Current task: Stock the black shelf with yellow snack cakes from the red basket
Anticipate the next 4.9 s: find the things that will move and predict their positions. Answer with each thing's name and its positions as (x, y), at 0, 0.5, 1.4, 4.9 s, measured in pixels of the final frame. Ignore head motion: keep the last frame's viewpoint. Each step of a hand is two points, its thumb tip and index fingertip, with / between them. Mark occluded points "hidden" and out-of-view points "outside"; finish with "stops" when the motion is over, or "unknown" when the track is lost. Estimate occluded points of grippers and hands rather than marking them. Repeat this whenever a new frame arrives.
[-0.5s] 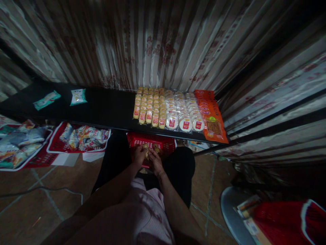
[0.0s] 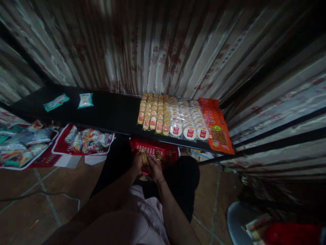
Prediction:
yellow wrapped snack cake: (145, 159) (149, 157) (148, 149) (138, 95)
right hand: (149, 158)/(149, 156) (149, 160)/(148, 158) (149, 153)/(150, 150) (134, 99)/(134, 96)

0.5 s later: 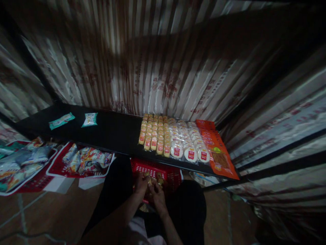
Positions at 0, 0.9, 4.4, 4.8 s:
yellow wrapped snack cake: (149, 180) (148, 171) (139, 115) (142, 112)
right hand: (149, 184)/(148, 181) (149, 176)/(149, 172) (135, 118)/(135, 116) (142, 117)/(140, 113)

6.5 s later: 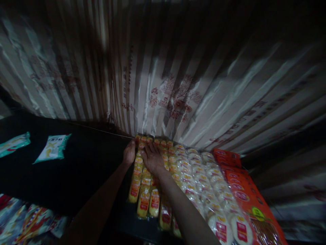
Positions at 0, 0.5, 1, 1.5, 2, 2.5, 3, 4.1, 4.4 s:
left hand: (133, 141)/(137, 139) (132, 143)/(135, 139) (135, 143)/(138, 141) (136, 144)/(140, 141) (136, 144)/(139, 141) (136, 145)/(139, 141) (131, 149)/(137, 144) (138, 184)/(136, 167) (143, 194)/(137, 174)
right hand: (143, 152)/(145, 144) (149, 153)/(149, 146) (153, 157)/(153, 150) (152, 157)/(153, 150) (153, 158)/(154, 150) (153, 158)/(154, 150) (167, 162)/(166, 152) (172, 212)/(174, 193) (166, 222)/(170, 202)

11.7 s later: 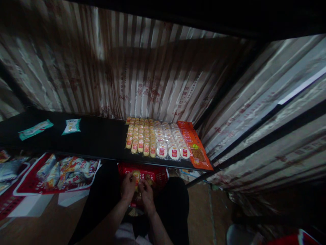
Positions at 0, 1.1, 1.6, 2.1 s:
yellow wrapped snack cake: (137, 179) (125, 160) (121, 150) (118, 145)
left hand: (134, 176)/(135, 173) (126, 160)/(123, 157) (121, 151)/(119, 149) (117, 146)/(115, 144)
right hand: (140, 183)/(139, 182) (129, 165)/(129, 164) (126, 156)/(123, 153) (123, 151)/(121, 146)

